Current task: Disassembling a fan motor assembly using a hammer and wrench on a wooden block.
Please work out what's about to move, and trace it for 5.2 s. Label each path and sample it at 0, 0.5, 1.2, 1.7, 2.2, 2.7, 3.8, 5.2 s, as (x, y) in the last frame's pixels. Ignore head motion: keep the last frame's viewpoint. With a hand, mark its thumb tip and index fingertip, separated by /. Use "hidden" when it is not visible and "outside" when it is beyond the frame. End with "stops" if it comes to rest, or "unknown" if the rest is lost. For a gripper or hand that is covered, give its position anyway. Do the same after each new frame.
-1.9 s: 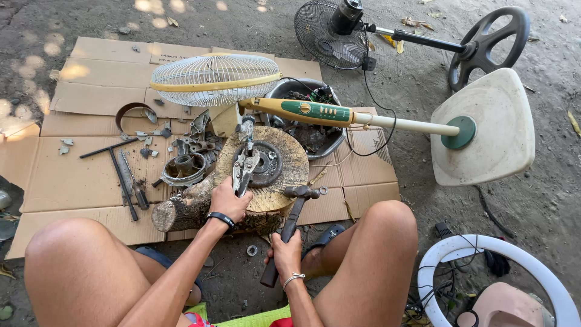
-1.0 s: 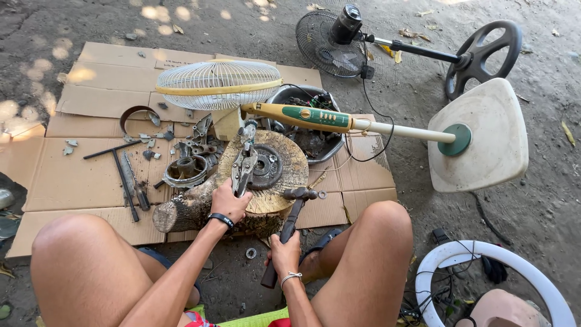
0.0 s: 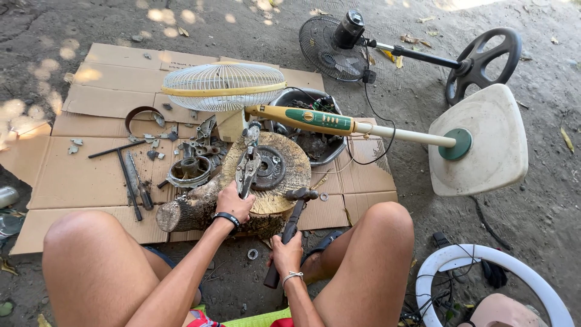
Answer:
ball-peen hammer: (291, 225) (291, 225) (291, 225) (291, 226) (298, 182) (298, 191) (289, 200) (300, 199)
right hand: (277, 239)/(285, 236) (278, 239)/(286, 236) (277, 238)/(285, 236) (279, 240)/(286, 237) (283, 200)/(292, 194) (292, 212)/(299, 201) (284, 218)/(290, 211) (295, 218)/(301, 213)

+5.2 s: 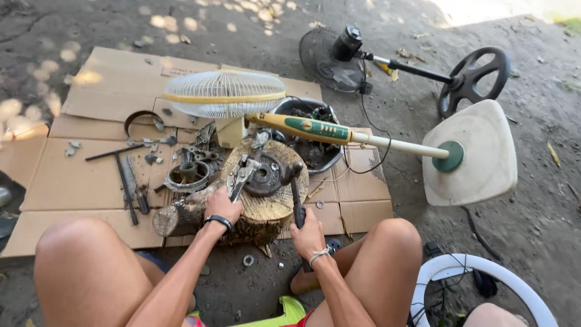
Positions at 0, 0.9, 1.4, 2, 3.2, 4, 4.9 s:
ball-peen hammer: (298, 207) (284, 206) (316, 151) (304, 196) (287, 205) (288, 185) (285, 203)
locking pliers: (240, 178) (249, 175) (252, 171) (250, 173) (249, 171) (252, 172) (242, 171)
right hand: (292, 226)/(298, 222) (282, 226)/(287, 216) (302, 173)/(308, 168) (295, 219)/(302, 211) (282, 224)/(286, 215) (283, 211)/(287, 201) (282, 223)/(286, 216)

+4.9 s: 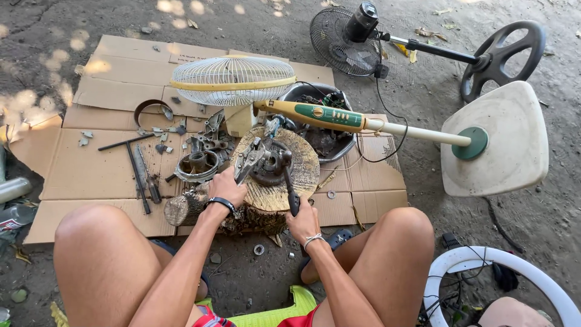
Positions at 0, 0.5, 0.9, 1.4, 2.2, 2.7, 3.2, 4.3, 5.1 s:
ball-peen hammer: (292, 193) (293, 195) (291, 194) (298, 184) (300, 185) (304, 186) (305, 185) (312, 125) (308, 202)
right hand: (289, 214)/(294, 206) (288, 215)/(292, 207) (287, 214)/(292, 207) (291, 204)/(295, 195) (299, 208)/(301, 201) (299, 207)/(300, 203) (298, 206)/(299, 203) (298, 144)/(297, 143) (301, 220)/(303, 220)

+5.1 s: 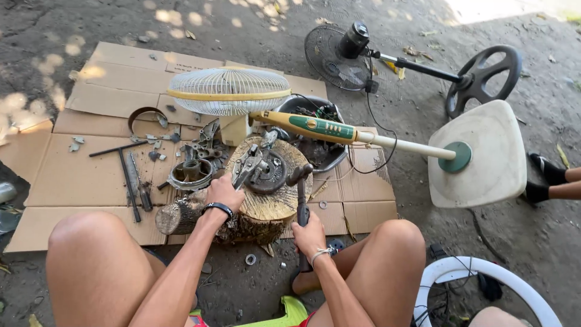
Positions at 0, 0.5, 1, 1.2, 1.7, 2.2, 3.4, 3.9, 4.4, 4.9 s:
ball-peen hammer: (302, 209) (296, 207) (296, 208) (296, 208) (296, 209) (329, 146) (289, 204) (285, 203) stops
right hand: (295, 227)/(297, 227) (290, 226)/(293, 225) (289, 229)/(294, 222) (289, 228)/(294, 223) (289, 229)/(294, 225) (312, 170)/(314, 165) (282, 225)/(287, 220) stops

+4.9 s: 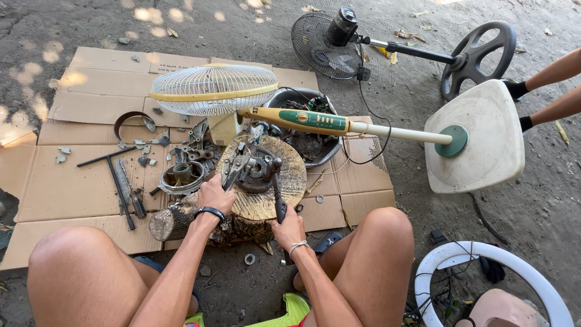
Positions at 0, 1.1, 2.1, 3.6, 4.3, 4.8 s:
ball-peen hammer: (279, 200) (280, 199) (294, 113) (293, 196) (290, 193) (346, 71)
right hand: (276, 222)/(278, 215) (275, 220)/(278, 213) (280, 140)/(284, 135) (287, 217)/(289, 217) (284, 217)/(286, 215) (311, 107)/(318, 110)

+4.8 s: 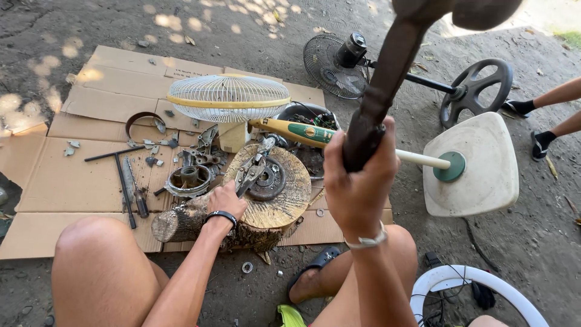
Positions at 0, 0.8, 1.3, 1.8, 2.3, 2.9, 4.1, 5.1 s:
ball-peen hammer: (377, 100) (302, 208) (282, 210) (283, 207) (345, 127) (295, 213) (290, 229) (297, 235)
locking pliers: (250, 173) (238, 174) (248, 173) (247, 172) (251, 175) (241, 177) (225, 161) (227, 158)
small gray metal motor part: (266, 146) (259, 171) (264, 143) (262, 142) (260, 143) (261, 163) (264, 165) (260, 178)
left hand: (240, 199)/(236, 196) (234, 199)/(229, 195) (241, 197)/(238, 195) (241, 198)/(237, 195) (245, 199)/(241, 196) (240, 201)/(234, 198) (218, 193)/(219, 189) (226, 187)/(225, 185)
right hand: (339, 130)/(346, 134) (294, 228)/(295, 228) (276, 232)/(281, 227) (276, 231)/(279, 224) (317, 153)/(322, 156) (290, 235)/(295, 231) (274, 238)/(283, 254) (259, 198)/(266, 202)

